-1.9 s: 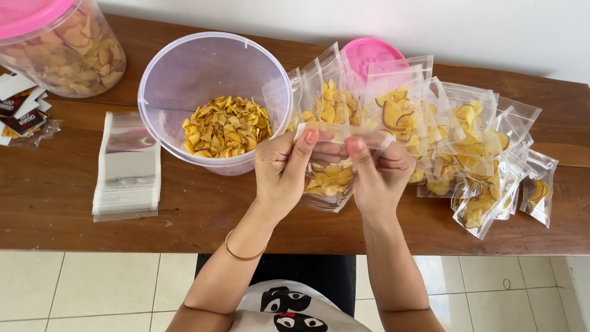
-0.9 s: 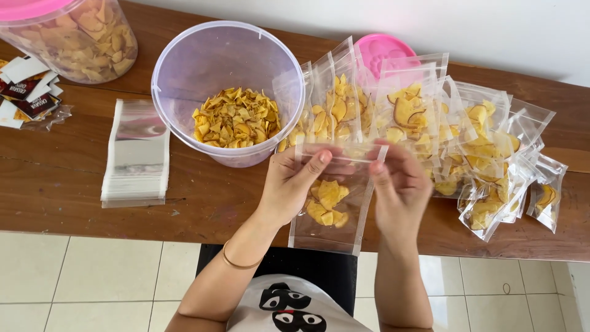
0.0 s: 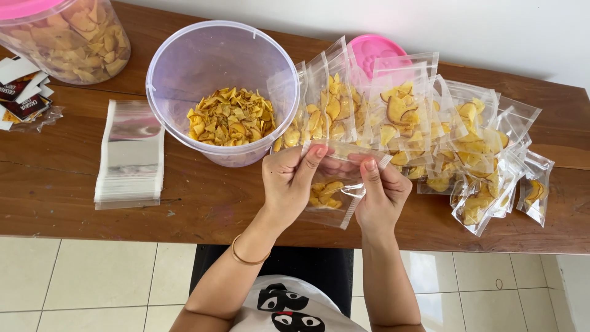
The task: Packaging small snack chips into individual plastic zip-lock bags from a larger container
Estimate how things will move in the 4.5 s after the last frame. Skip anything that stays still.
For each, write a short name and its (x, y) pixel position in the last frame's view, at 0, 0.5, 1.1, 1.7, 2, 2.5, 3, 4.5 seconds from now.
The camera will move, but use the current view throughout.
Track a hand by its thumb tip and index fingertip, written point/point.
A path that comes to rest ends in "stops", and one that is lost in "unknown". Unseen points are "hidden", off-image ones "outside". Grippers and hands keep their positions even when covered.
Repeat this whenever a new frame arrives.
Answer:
clear zip bag of chips: (334, 184) (341, 179) (344, 184) (428, 173) (349, 88) (339, 84) (337, 86) (332, 92)
left hand: (322, 145)/(333, 150) (327, 143)/(334, 149) (359, 159)/(358, 156) (317, 146)/(342, 148) (325, 179)/(305, 155) (319, 158)/(290, 128) (317, 159)/(294, 128) (168, 140)/(89, 113)
right hand: (377, 160)/(360, 158) (369, 155)/(364, 152) (365, 158)/(363, 158) (447, 193)/(446, 191) (363, 99)/(365, 85) (311, 95)/(317, 78) (315, 99)/(319, 94) (324, 178)/(322, 179)

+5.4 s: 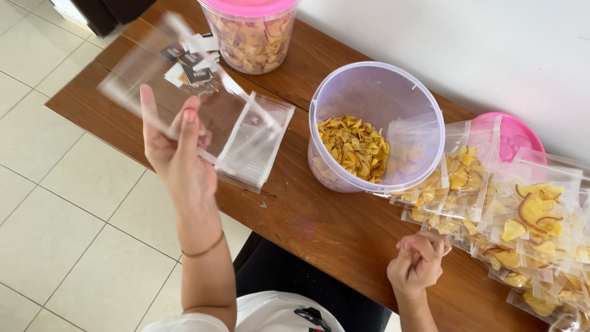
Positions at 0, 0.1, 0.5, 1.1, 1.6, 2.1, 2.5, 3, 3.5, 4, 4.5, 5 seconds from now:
clear plastic zip bag: (189, 101) (211, 102) (337, 161) (346, 184) (366, 229) (399, 236) (398, 251) (392, 249) (378, 247) (398, 249) (402, 250) (410, 254)
clear plastic zip bag: (184, 100) (206, 99) (299, 154) (342, 182) (359, 227) (260, 162) (258, 141) (258, 138) (255, 135) (261, 141) stops
left hand: (190, 113)/(144, 91) (203, 128)/(180, 99) (309, 179)/(293, 153) (309, 218)/(274, 245) (412, 316)/(361, 269) (236, 175)/(225, 172) (237, 155)/(222, 160) (288, 159)/(243, 102) (282, 138)/(240, 95) (377, 297)/(332, 292) (443, 325)/(386, 286) (443, 331)/(391, 294)
right hand: (415, 239)/(402, 245) (408, 248)/(398, 255) (397, 232)/(390, 202) (414, 241)/(427, 238) (409, 287)/(393, 245) (466, 252)/(455, 245) (473, 256)/(461, 248) (457, 250)/(445, 251) (444, 249)/(430, 244) (452, 274)/(444, 257) (434, 294)/(418, 267) (444, 306)/(423, 277)

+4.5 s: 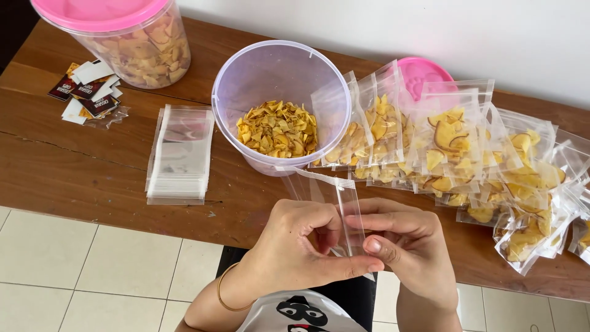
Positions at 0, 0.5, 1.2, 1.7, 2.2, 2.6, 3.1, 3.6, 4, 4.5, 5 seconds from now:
clear plastic zip bag: (330, 212) (335, 213) (349, 216) (355, 222) (376, 218) (391, 118) (383, 101) (388, 133) (381, 122) (326, 145) (289, 155)
left hand: (378, 266)/(323, 251) (379, 273)/(327, 257) (362, 261)/(352, 265) (355, 249)/(364, 262) outside/(423, 298) (361, 180)/(375, 165) (349, 166)/(355, 129) (372, 167)/(378, 144) (364, 152)/(378, 133) (326, 165)/(336, 88) (258, 157)/(268, 93)
right hand: (367, 242)/(351, 222) (372, 249)/(352, 230) (363, 257)/(367, 242) (375, 300)/(370, 244) outside/(428, 282) (360, 179)/(377, 157) (353, 162)/(356, 147) (376, 151)/(390, 125) (392, 163)/(386, 136) (364, 180)/(347, 177) (346, 190)/(368, 202)

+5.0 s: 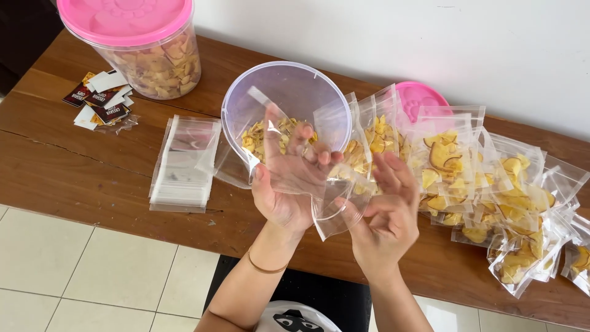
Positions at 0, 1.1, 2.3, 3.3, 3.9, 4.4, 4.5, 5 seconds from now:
clear plastic zip bag: (290, 166) (129, 102) (151, 64) (232, 73) (240, 80) (177, 66) (180, 68) (174, 68)
round yellow chip: hidden hidden hidden (305, 126) (282, 114) (188, 84) (181, 80) (170, 75)
left hand: (262, 166)/(274, 109) (68, 131)/(138, 47) (94, 51)/(142, 23) (197, 47)/(242, 54) (212, 56)/(250, 53) (139, 43)/(177, 46) (143, 47)/(196, 52) (126, 48)/(167, 41)
right hand: (344, 202)/(363, 215) (363, 181)/(347, 182) (288, 170)/(281, 174) (333, 119)/(328, 132) (323, 88)/(296, 89) (219, 128)/(210, 100) (210, 130)/(211, 98) (294, 131)/(297, 141)

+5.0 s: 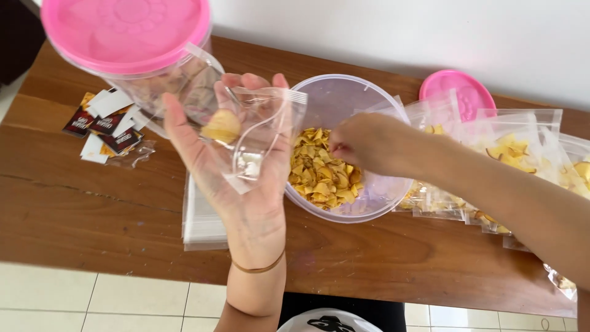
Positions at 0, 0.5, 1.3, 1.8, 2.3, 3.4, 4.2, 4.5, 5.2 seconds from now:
clear plastic zip bag: (226, 118) (221, 115) (257, 143) (269, 138) (320, 232) (271, 206) (283, 171) (353, 136) (354, 182)
round yellow chip: (221, 127) (212, 121) (256, 152) (269, 137) hidden hidden hidden hidden hidden
small yellow chip: hidden hidden (339, 179) (300, 146) hidden hidden hidden hidden hidden
large curved yellow chip: hidden hidden hidden hidden hidden hidden (333, 146) (427, 64) (409, 138)
left hand: (167, 102)/(215, 86) (163, 98)/(217, 74) (223, 126)/(251, 128) (196, 175)/(269, 137) (321, 217)/(283, 186) (283, 204)/(260, 168) (311, 165)/(240, 110) (374, 130)/(311, 67) (385, 200)/(340, 118)
right hand: (339, 151)/(340, 160) (327, 178)/(340, 168) (339, 172)/(374, 184) (342, 155)/(336, 149) (334, 270)/(312, 239) (329, 159)/(316, 170) (341, 161)/(347, 157) (440, 71)/(443, 61) (414, 150)/(425, 140)

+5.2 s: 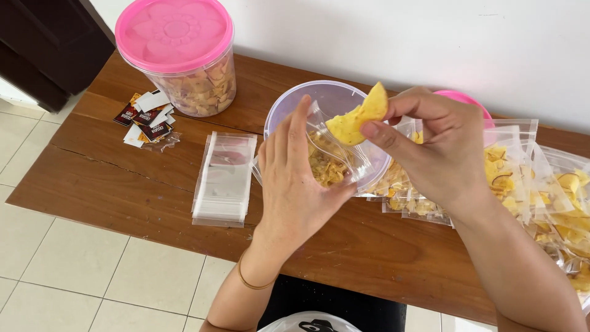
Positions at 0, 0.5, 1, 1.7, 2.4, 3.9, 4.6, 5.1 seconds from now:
clear plastic zip bag: (321, 155) (322, 160) (244, 174) (245, 202) (271, 180) (267, 185) (268, 173) (282, 156)
large curved yellow chip: (358, 117) (344, 139) (250, 174) (260, 213) hidden hidden hidden hidden
small yellow chip: hidden hidden hidden hidden hidden hidden (331, 141) (324, 132)
left hand: (350, 176)/(307, 101) (355, 186)/(313, 117) (257, 168)/(228, 108) (218, 200)/(260, 129) (288, 184)/(274, 144) (292, 199)/(263, 147) (296, 187)/(262, 130) (316, 168)/(296, 106)
right hand: (362, 127)/(370, 119) (345, 152)/(352, 149) (339, 110)/(332, 110) (310, 149)/(311, 152) (321, 128)/(322, 126) (341, 166)/(338, 160) (336, 142)/(336, 139) (331, 133)/(330, 128)

